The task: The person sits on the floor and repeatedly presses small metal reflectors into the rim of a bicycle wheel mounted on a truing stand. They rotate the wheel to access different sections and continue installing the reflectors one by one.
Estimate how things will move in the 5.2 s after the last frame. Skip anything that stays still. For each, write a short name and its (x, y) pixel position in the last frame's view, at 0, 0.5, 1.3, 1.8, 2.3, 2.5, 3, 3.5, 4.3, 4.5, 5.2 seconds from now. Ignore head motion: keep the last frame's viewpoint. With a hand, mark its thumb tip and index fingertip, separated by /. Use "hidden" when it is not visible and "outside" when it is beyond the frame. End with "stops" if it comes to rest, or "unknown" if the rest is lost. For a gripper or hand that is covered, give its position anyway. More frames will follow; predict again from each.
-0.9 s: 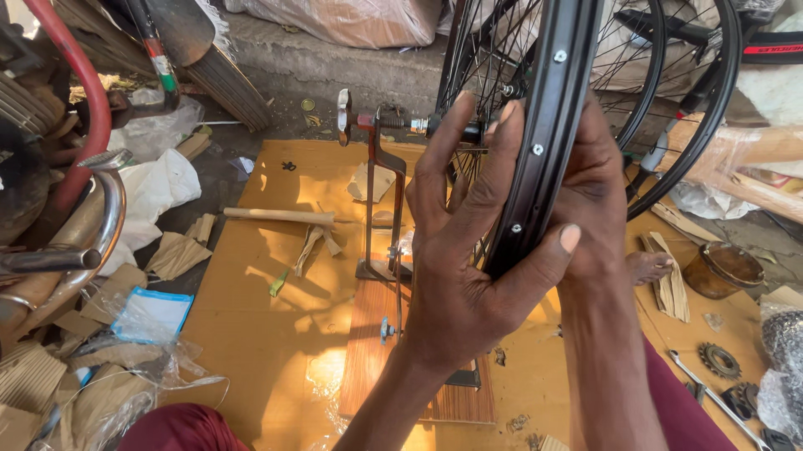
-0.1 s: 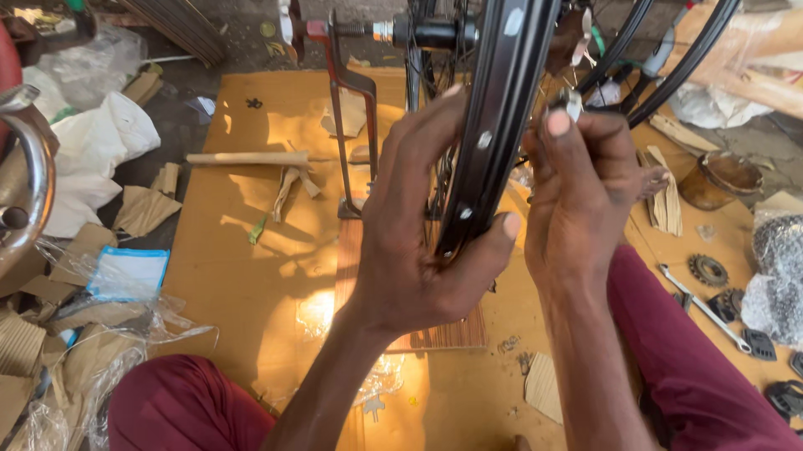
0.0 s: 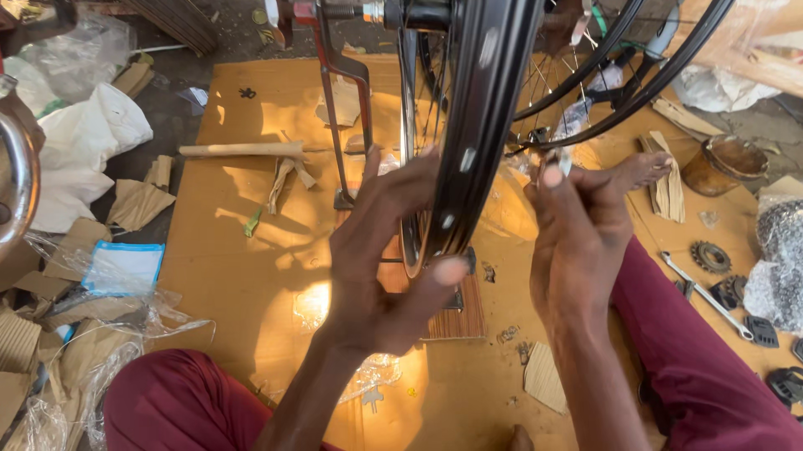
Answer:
black spoked bicycle wheel: (470, 119) (443, 146) (444, 150) (457, 151) (446, 156) (445, 156) (446, 158) (445, 160) (439, 160) (432, 160) (401, 158)
small silver spoke key: (560, 160) (522, 283) (501, 294) (489, 300) (485, 301) (483, 301) (482, 304) (480, 303) (477, 306) stops
left hand: (455, 255)/(445, 187) (369, 235)/(376, 214) (396, 247)/(399, 220) (410, 243)/(404, 232) (435, 256)/(420, 250) (435, 256)/(412, 255) (434, 262)/(408, 249) (432, 260)/(417, 254) (421, 277)/(409, 267) (417, 273)/(409, 260) (406, 284)/(402, 258)
right hand: (555, 175)/(565, 179) (518, 291)/(522, 297) (496, 299)/(500, 308) (483, 305)/(489, 313) (480, 307)/(482, 314) (479, 307)/(481, 315) (476, 309)/(480, 316) (475, 309)/(479, 317) (472, 311)/(476, 319) stops

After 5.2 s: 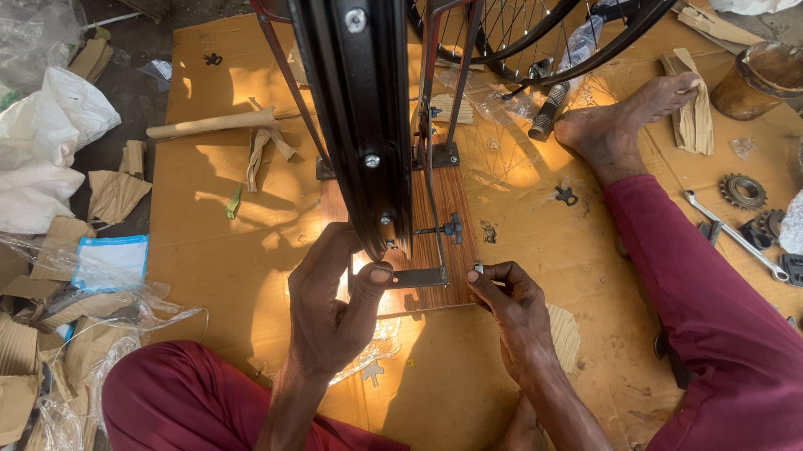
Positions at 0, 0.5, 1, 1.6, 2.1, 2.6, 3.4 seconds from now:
black spoked bicycle wheel: (370, 119) (378, 111) (411, 35) outside outside outside outside
small silver spoke key: (478, 268) (492, 232) hidden hidden hidden hidden (431, 36)
left hand: (388, 261)/(386, 231) (368, 262)/(380, 230) (409, 233)/(391, 202) outside outside outside unknown
right hand: (473, 275)/(477, 281) (480, 253)/(499, 235) (429, 194)/(425, 137) outside outside (467, 18)/outside (424, 47)/outside

